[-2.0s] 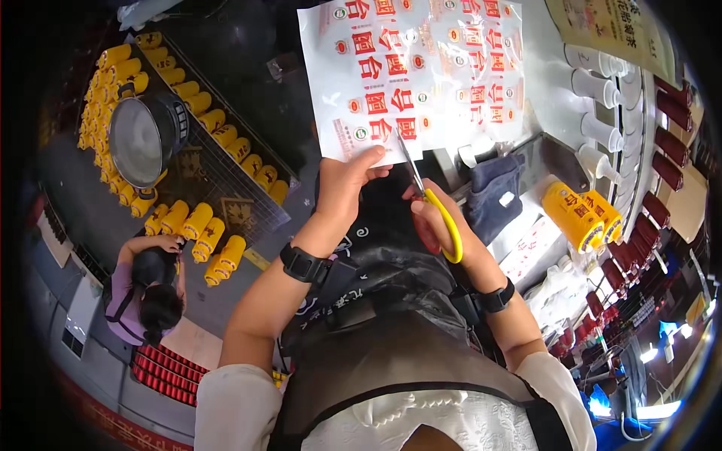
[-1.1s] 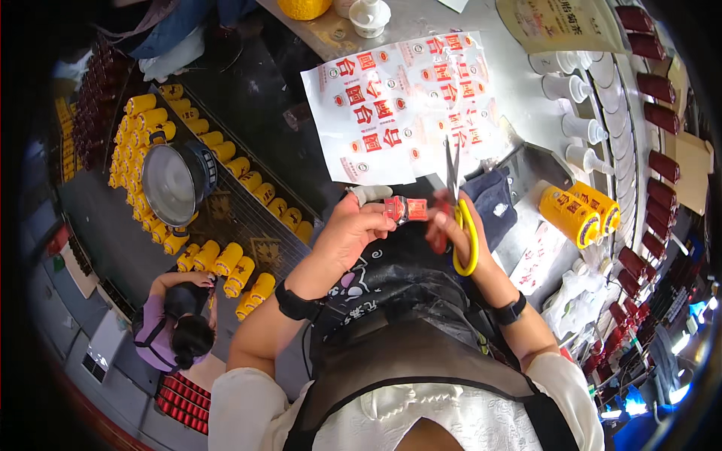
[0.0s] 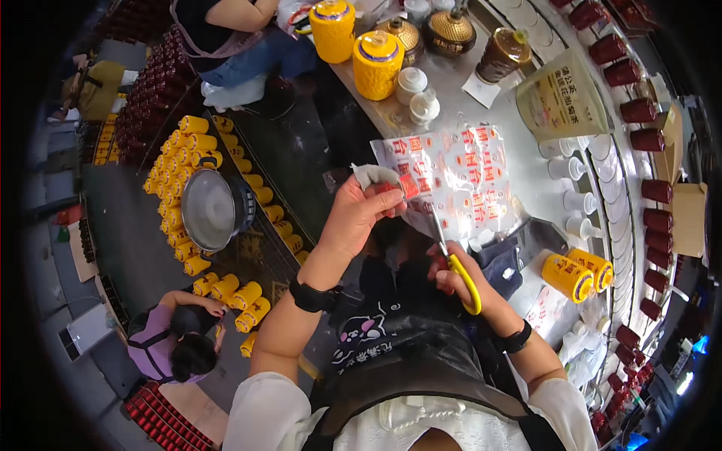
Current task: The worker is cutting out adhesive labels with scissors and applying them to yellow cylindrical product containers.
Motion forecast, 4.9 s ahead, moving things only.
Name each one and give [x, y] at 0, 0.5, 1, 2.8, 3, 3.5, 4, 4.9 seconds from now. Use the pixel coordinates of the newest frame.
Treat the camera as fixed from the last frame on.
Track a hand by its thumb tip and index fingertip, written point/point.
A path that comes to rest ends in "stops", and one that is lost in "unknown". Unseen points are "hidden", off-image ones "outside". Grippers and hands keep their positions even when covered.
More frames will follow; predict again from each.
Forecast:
scissors with yellow and red handles: [450, 259] [442, 261] [440, 259] [500, 235] [499, 233] [498, 227] [442, 199] [465, 275]
small red label cutout: [411, 186] [421, 205] [423, 209] [475, 240] [473, 236] [475, 231] [420, 205] hidden
left hand: [397, 193]/[396, 180] [413, 217]/[410, 182] [415, 221]/[413, 185] [449, 235]/[445, 204] [455, 228]/[457, 207] [437, 221]/[435, 205] [410, 201]/[415, 173] [294, 3]/outside
right hand: [438, 273]/[433, 253] [430, 281]/[427, 262] [430, 274]/[427, 263] [476, 239]/[487, 225] [476, 239]/[488, 222] [475, 234]/[487, 217] [418, 212]/[428, 188] [448, 267]/[469, 261]

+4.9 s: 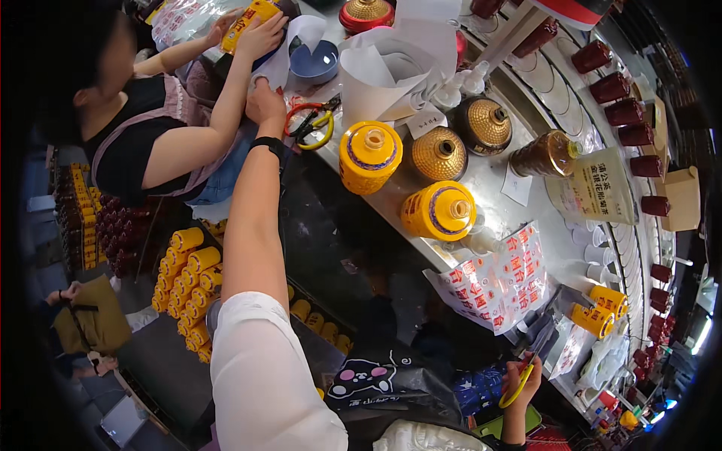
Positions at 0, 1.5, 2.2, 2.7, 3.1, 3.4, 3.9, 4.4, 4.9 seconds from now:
scissors with yellow and red handles: [526, 368] [507, 351] [502, 341] [514, 339] [495, 348] [496, 349] [492, 349] stops
small red label cutout: hidden hidden hidden hidden [473, 296] [477, 315] stops
left hand: [270, 90]/[264, 83] [363, 216]/[337, 197] [459, 271]/[454, 259] [454, 258]/[453, 257] [463, 299]/[464, 275] [477, 311]/[471, 293] [477, 317]/[470, 296] [472, 310]/[466, 291] [478, 312]/[470, 291]
right hand: [512, 365]/[526, 355] [488, 351]/[500, 339] [488, 348]/[496, 333] [502, 346]/[510, 332] [486, 364]/[485, 349] [485, 365]/[484, 349] [483, 361]/[478, 346] stops

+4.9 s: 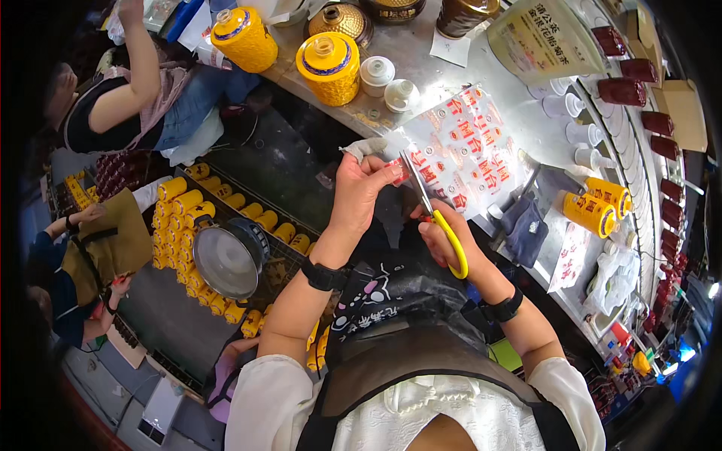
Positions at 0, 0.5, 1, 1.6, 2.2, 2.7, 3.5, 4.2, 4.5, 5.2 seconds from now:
scissors with yellow and red handles: [432, 212] [430, 211] [437, 211] [444, 208] [421, 180] [419, 188] [436, 169] [467, 212] [444, 224] [434, 204]
small red label cutout: [398, 171] [396, 171] [403, 170] [403, 157] [396, 159] [386, 160] [400, 169] [404, 164] [424, 161] [413, 160]
left hand: [399, 167]/[387, 145] [396, 167]/[388, 144] [401, 167]/[394, 141] [394, 156]/[388, 139] [394, 152]/[383, 142] [382, 156]/[376, 145] [386, 168]/[378, 139] [404, 167]/[396, 143] [421, 160]/[410, 137] [410, 165]/[397, 148]
right hand: [421, 227]/[418, 218] [421, 224]/[418, 220] [427, 223]/[424, 220] [436, 223]/[433, 214] [417, 191]/[414, 191] [414, 201]/[412, 200] [408, 183]/[419, 153] [447, 225]/[451, 206] [435, 233]/[428, 225] [425, 211]/[420, 208]

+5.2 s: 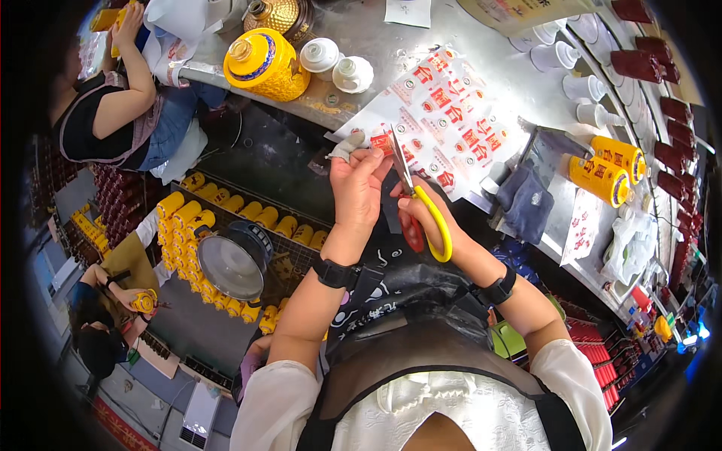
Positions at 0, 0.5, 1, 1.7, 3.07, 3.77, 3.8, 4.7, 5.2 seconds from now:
scissors with yellow and red handles: [412, 192] [413, 185] [412, 183] [407, 178] [419, 201] [328, 155] [307, 151] [213, 222] [187, 240]
small red label cutout: [382, 144] [383, 142] [381, 142] [344, 142] hidden hidden hidden hidden hidden
yellow cylindrical bottle: [266, 65] [266, 65] [266, 65] [266, 65] [266, 65] [216, 185] [218, 193] [221, 280] [202, 282]
left hand: [379, 152]/[363, 134] [379, 147]/[365, 132] [377, 146]/[365, 130] [339, 144]/[326, 131] [300, 108]/[251, 63] [186, 195]/[251, 144] [190, 206]/[250, 154] [215, 293]/[237, 248] [200, 291]/[224, 253]
right hand: [401, 202]/[398, 197] [404, 194]/[401, 194] [401, 191]/[401, 195] [401, 188]/[398, 190] [407, 209]/[406, 203] [304, 193]/[312, 152] [283, 187]/[291, 144] [209, 247]/[209, 215] [193, 264]/[184, 236]

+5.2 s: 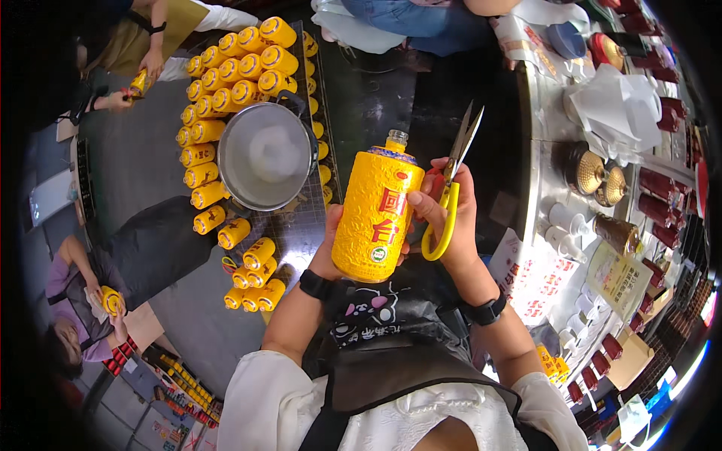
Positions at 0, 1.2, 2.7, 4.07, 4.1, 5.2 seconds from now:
scissors with yellow and red handles: [448, 184] [484, 199] [518, 343] [520, 332] [520, 331] [519, 278]
yellow cylindrical bottle: [377, 214] [410, 178] [569, 199] stops
left hand: [328, 198]/[403, 209] [390, 199]/[415, 173] [521, 221]/[522, 185] [507, 263]/[495, 250] [507, 263]/[494, 251] [505, 269]/[504, 253]
right hand: [409, 197]/[432, 165] [454, 199]/[476, 179] [510, 334]/[521, 330] [509, 330]/[519, 322] [509, 329]/[519, 321] [518, 280]/[529, 269]

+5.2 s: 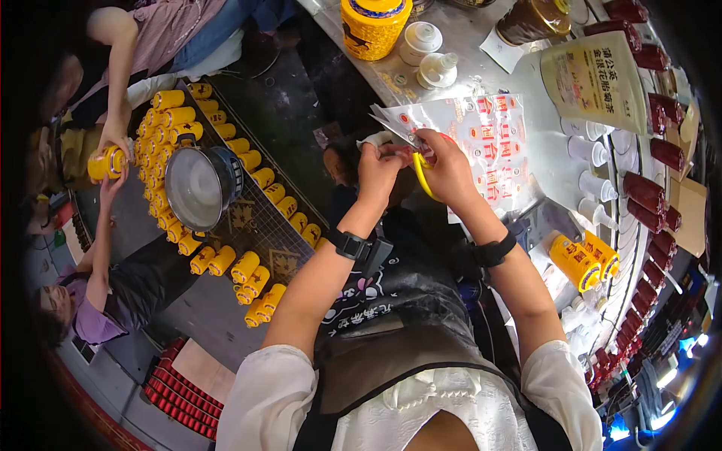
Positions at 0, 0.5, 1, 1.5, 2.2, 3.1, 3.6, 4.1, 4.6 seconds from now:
scissors with yellow and red handles: [415, 152] [407, 162] [424, 150] [431, 147] [462, 164] [389, 191] [389, 181] [400, 183] [414, 185]
small red label cutout: hidden hidden [402, 168] [404, 166] [418, 181] [356, 116] [365, 124] [382, 122] [395, 122]
left hand: [404, 154]/[393, 137] [403, 162]/[393, 146] [396, 163]/[384, 144] [396, 156]/[381, 140] [404, 169]/[393, 137] [337, 110]/[343, 91] [353, 119]/[347, 93] [365, 119]/[359, 94] [378, 113]/[379, 93]
right hand: [417, 156]/[421, 134] [412, 166]/[412, 145] [426, 155]/[430, 134] [431, 155]/[439, 134] [431, 179]/[446, 151] [367, 216]/[369, 188] [369, 199]/[371, 185] [381, 197]/[383, 188] [397, 200]/[397, 187]

